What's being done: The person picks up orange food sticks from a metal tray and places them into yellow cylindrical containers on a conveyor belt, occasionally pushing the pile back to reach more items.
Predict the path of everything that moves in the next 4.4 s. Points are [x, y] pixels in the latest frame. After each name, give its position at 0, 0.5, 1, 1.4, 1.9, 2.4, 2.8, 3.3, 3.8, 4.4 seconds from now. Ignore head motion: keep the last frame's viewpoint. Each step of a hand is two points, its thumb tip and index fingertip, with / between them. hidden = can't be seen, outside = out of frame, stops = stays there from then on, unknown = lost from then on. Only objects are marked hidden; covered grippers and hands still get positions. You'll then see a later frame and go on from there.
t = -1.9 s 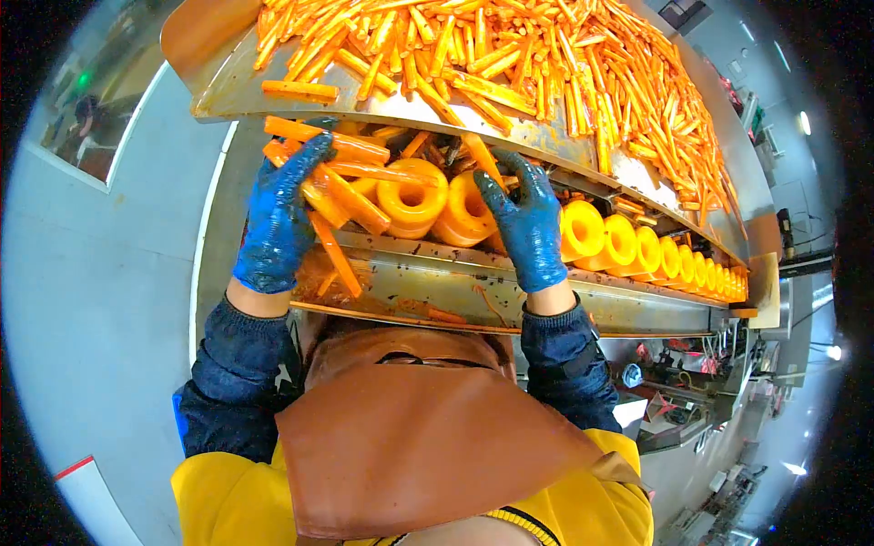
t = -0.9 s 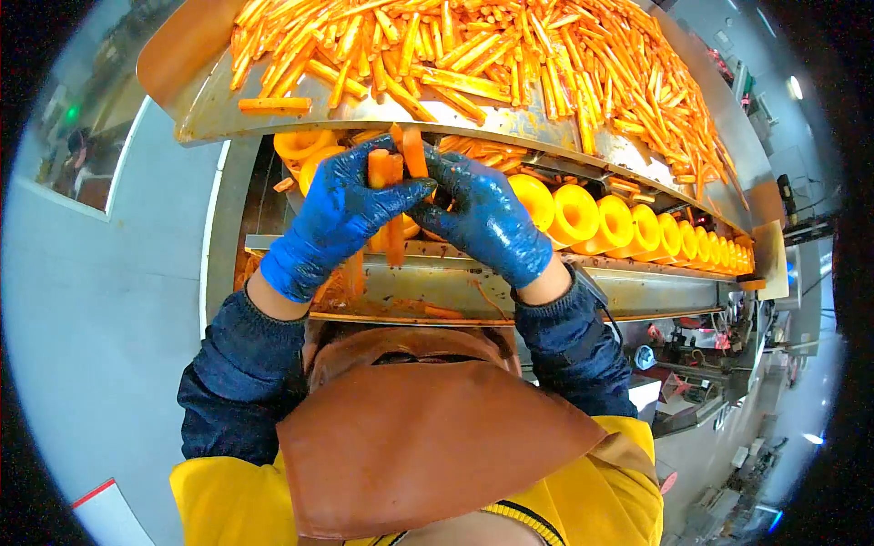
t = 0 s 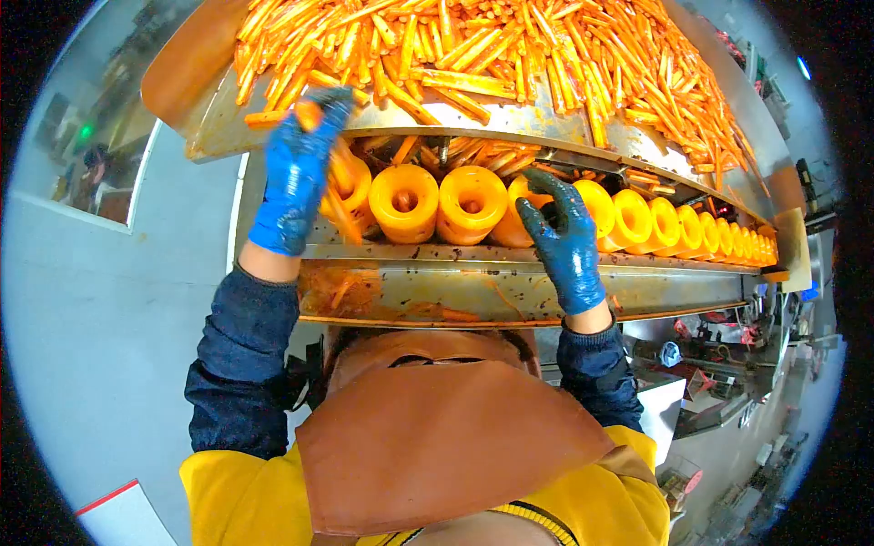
bunch of orange food sticks: hidden hidden hidden [335, 100] [455, 93] [337, 33] [308, 87] [310, 86] [250, 94] [274, 147]
bunch of orange food sticks: hidden hidden hidden [567, 94] [589, 101] [514, 151] [426, 195] [430, 139] hidden hidden
left hand: [348, 112]/[350, 101] [367, 126]/[353, 102] [303, 109]/[306, 78] [326, 107]/[331, 89] [449, 88]/[466, 73] [343, 51]/[330, 38] [310, 96]/[298, 78] [313, 95]/[302, 79] [274, 97]/[283, 81] [303, 152]/[305, 124]
right hand: [520, 208]/[530, 180] [519, 211]/[527, 182] [575, 140]/[576, 132] [556, 88]/[573, 83] [575, 94]/[584, 99] [545, 173]/[533, 147] [441, 193]/[433, 173] [392, 144]/[403, 146] [461, 132]/[468, 112] [582, 102]/[593, 107]

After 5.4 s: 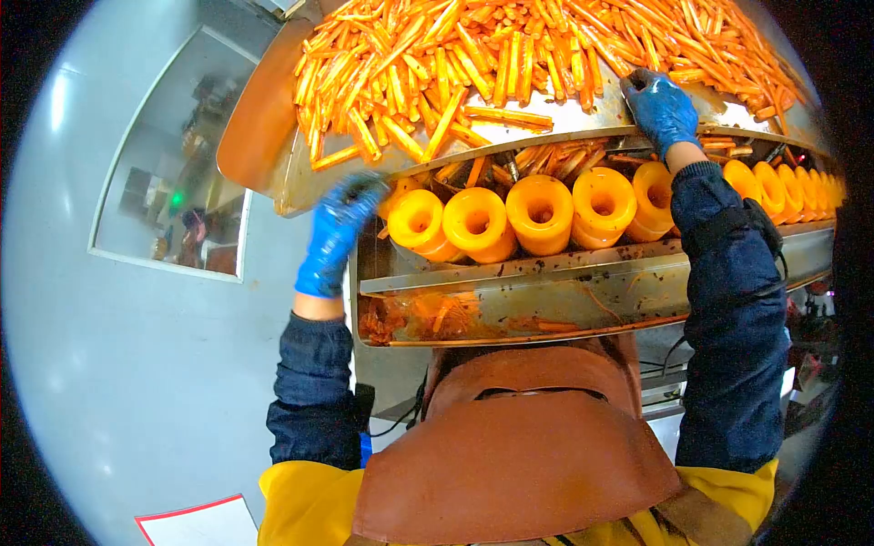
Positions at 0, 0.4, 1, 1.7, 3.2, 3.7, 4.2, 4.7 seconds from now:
small bunch of orange food sticks: [336, 157] [341, 158] [377, 217] hidden hidden hidden hidden hidden
bunch of orange food sticks: hidden hidden hidden [447, 122] [485, 125] [393, 89] [416, 206] [426, 226]
left hand: [371, 183]/[370, 173] [340, 160]/[346, 143] [382, 204]/[380, 189] [413, 161]/[409, 130] [474, 133]/[497, 102] [400, 72]/[391, 54] [411, 193]/[416, 185] [435, 192]/[444, 181]

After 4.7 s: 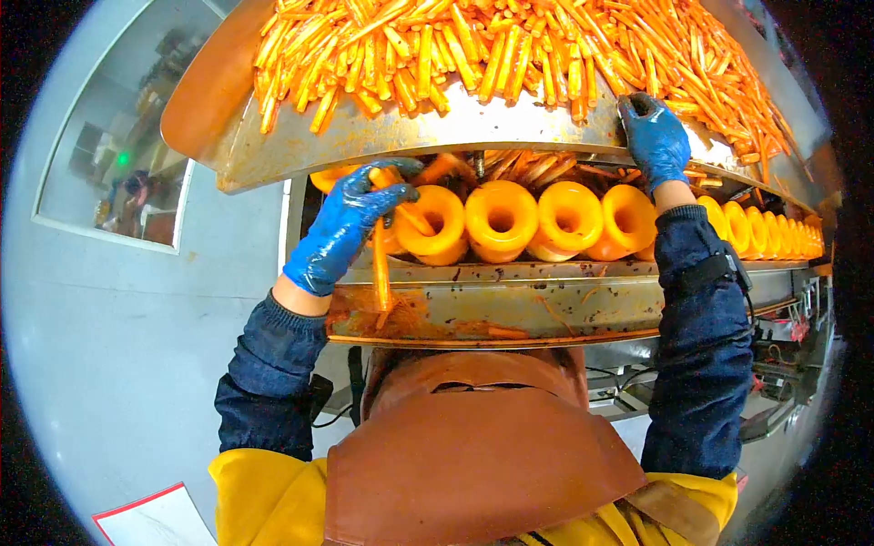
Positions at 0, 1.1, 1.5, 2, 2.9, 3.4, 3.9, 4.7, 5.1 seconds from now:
bunch of orange food sticks: hidden [440, 90] [376, 66] [426, 161] [412, 164] [456, 183] hidden hidden hidden
orange food stick: hidden hidden hidden hidden [601, 195] [615, 208] hidden hidden hidden
bunch of orange food sticks: hidden hidden hidden hidden [509, 64] [509, 64] [509, 64] [387, 108] [337, 181]
bunch of orange food sticks: hidden hidden hidden hidden hidden [581, 75] [583, 80] [613, 184] [634, 174]
left hand: [404, 188]/[413, 175] [431, 89]/[452, 77] [394, 69]/[392, 53] [434, 153]/[434, 127] [394, 169]/[380, 142] [479, 185]/[482, 170] [526, 107]/[513, 75] [396, 131]/[410, 104] [352, 190]/[356, 156]
right hand: [622, 98]/[633, 101] [622, 98]/[633, 101] [623, 99]/[632, 102] [622, 98]/[632, 102] [598, 204]/[614, 173] [578, 219]/[589, 197] [575, 71]/[597, 77] [595, 184]/[603, 188] [600, 187]/[614, 193]

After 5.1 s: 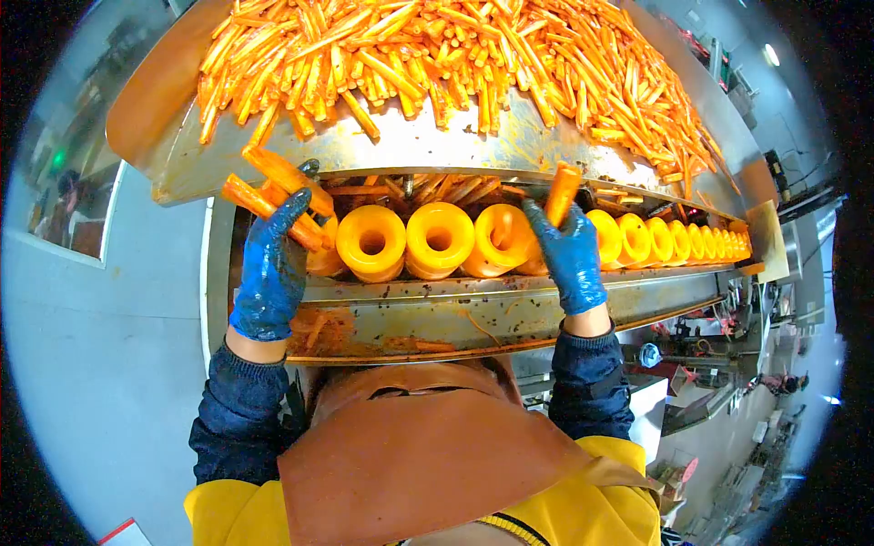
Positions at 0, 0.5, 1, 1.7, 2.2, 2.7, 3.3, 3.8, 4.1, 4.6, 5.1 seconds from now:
bunch of orange food sticks: [280, 199] [269, 212] [286, 219] [313, 229] [493, 219] [529, 216] hidden hidden hidden hidden hidden
bunch of orange food sticks: [560, 198] [535, 217] [481, 206] [610, 203] hidden hidden hidden hidden hidden hidden hidden
bunch of orange food sticks: hidden hidden hidden hidden hidden hidden [497, 93] [474, 113] [451, 107] [389, 104] [441, 220]
bunch of orange food sticks: hidden hidden hidden hidden hidden hidden [617, 132] [598, 129] [626, 122] [605, 237] [612, 223]
left hand: [295, 209]/[298, 175] [284, 221]/[285, 195] [301, 227]/[304, 197] [326, 235]/[331, 212] [515, 248]/[519, 232] [552, 241]/[560, 214] [513, 161]/[523, 148] [471, 104]/[494, 105] [448, 104]/[462, 98] [393, 118]/[390, 94] [449, 221]/[443, 206]
right hand: [526, 209]/[538, 213] [512, 203]/[516, 190] [487, 228]/[498, 203] [562, 209]/[574, 209] [542, 231]/[547, 218] [525, 242]/[536, 218] [629, 140]/[634, 122] [597, 143]/[602, 124] [614, 130]/[621, 121] [597, 218]/[604, 212] [580, 215]/[586, 212]

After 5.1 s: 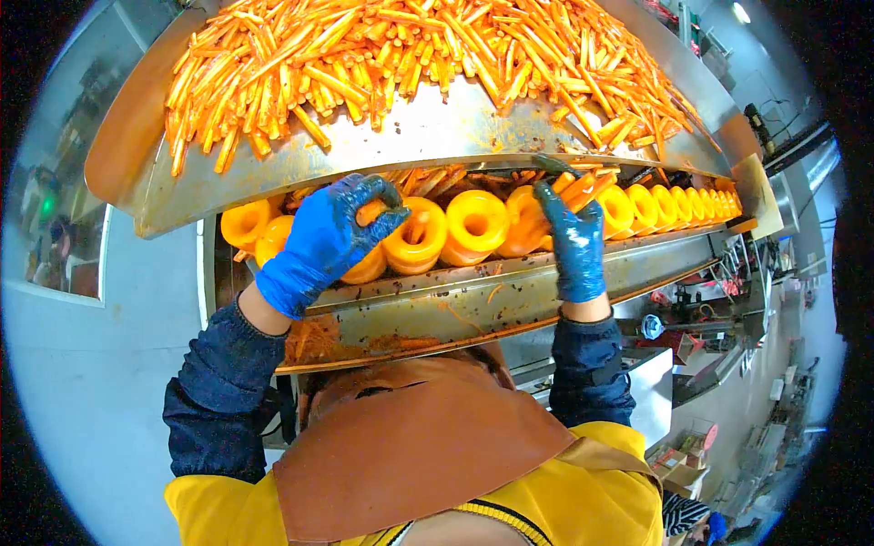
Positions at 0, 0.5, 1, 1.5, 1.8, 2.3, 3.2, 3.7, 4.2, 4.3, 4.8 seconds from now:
large pile of orange food sticks: [426, 55] [426, 55] [426, 55] [426, 55] [426, 55] [400, 67] [401, 50] [419, 77] stops
bunch of orange food sticks: [571, 194] [567, 197] [442, 209] hidden hidden hidden hidden hidden hidden hidden hidden
bunch of orange food sticks: hidden hidden hidden hidden hidden hidden hidden [309, 71] [219, 151] [216, 174] [232, 233]
bunch of orange food sticks: hidden hidden hidden hidden hidden hidden hidden [564, 80] [557, 196] [561, 216] [540, 202]
left hand: [394, 216]/[387, 203] [396, 244]/[396, 208] [291, 238]/[293, 209] [222, 207]/[224, 186] [209, 112]/[201, 96] [340, 34]/[338, 23] [318, 153]/[367, 109] [331, 81]/[330, 59] [205, 130]/[209, 111] [202, 156]/[205, 135] [215, 219]/[217, 195]
right hand: [534, 190]/[541, 187] [538, 196]/[543, 194] [430, 209]/[420, 195] [329, 220]/[339, 200] [492, 51]/[515, 40] [410, 20]/[434, 13] [516, 128]/[522, 100] [545, 92]/[557, 84] [543, 190]/[546, 188] [542, 204]/[550, 206] [511, 186]/[514, 180]

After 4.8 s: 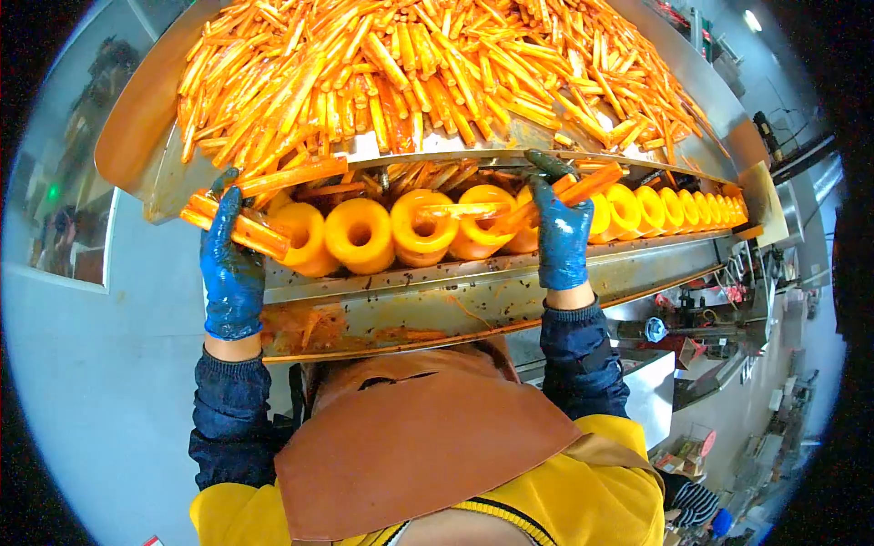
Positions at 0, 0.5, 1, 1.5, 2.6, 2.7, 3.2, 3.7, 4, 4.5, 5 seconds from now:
bunch of orange food sticks: [246, 218] [269, 228] [281, 226] [286, 232] [328, 233] [330, 232] [368, 244] [320, 199] hidden hidden hidden
bunch of orange food sticks: [553, 198] [489, 202] [583, 197] [487, 194] [560, 203] [560, 199] hidden hidden hidden hidden hidden
orange food stick: hidden hidden hidden hidden [378, 200] [379, 200] [458, 206] [434, 182] [444, 193] [484, 199] hidden
left hand: [229, 203]/[232, 179] [258, 223]/[256, 194] [271, 219]/[270, 192] [285, 217]/[277, 192] [337, 215]/[336, 190] [339, 216]/[338, 191] [372, 225]/[380, 216] [345, 205]/[354, 177] [340, 200]/[342, 176] [273, 135]/[277, 117] [291, 133]/[273, 98]
right hand: [525, 181]/[528, 175] [511, 217]/[500, 198] [566, 182]/[564, 182] [478, 203]/[495, 186] [557, 186]/[553, 178] [554, 182]/[551, 173] [457, 214]/[444, 194] [469, 214]/[483, 192] [447, 216]/[460, 183] [506, 211]/[508, 184] [529, 126]/[531, 111]

